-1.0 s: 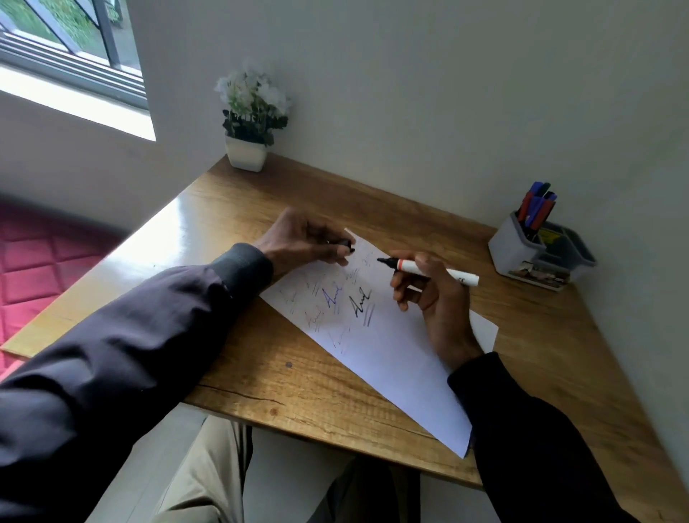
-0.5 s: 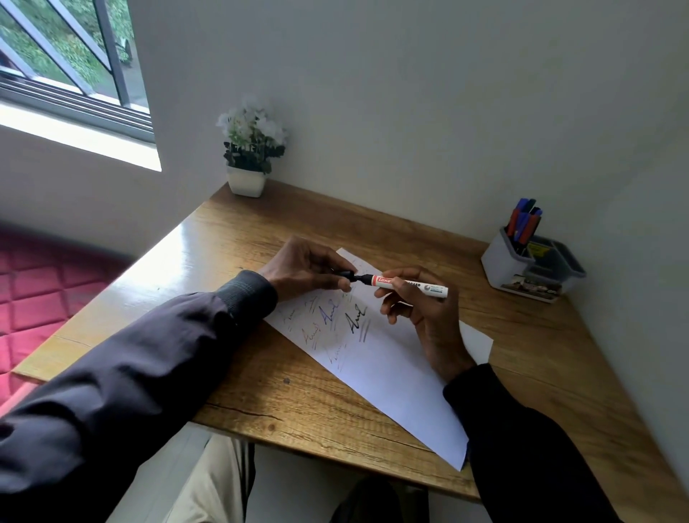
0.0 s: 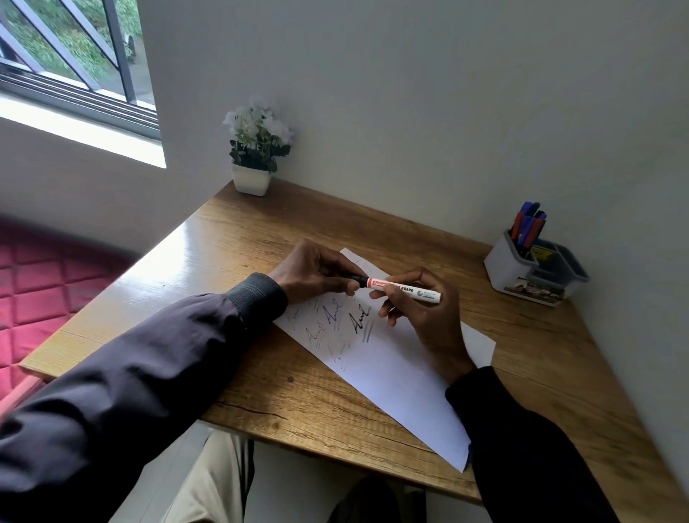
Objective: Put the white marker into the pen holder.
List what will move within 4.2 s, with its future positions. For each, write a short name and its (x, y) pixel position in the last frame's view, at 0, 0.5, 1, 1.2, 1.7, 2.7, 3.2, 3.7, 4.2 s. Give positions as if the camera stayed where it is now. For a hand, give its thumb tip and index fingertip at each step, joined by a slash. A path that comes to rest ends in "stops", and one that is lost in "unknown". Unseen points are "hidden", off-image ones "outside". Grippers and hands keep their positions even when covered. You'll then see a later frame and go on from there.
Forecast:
white marker: (396, 288) (391, 288) (386, 278) (406, 266) (531, 244) (539, 242) (536, 243) (536, 246) (533, 253)
black marker cap: (355, 279) (354, 278) (366, 256) (393, 242) (558, 217) (549, 220) (545, 220) (548, 223) (548, 235)
left hand: (355, 282)/(360, 275) (352, 279)/(360, 272) (363, 264)/(363, 244) (379, 252)/(380, 240) (377, 258)/(378, 268) stops
right hand: (387, 286)/(386, 283) (387, 286)/(384, 283) (384, 284)/(387, 277) (405, 273)/(402, 272) (529, 246)/(529, 243) (535, 248)/(542, 243) (527, 252)/(532, 248) (532, 251)/(540, 244) (526, 253)/(537, 248)

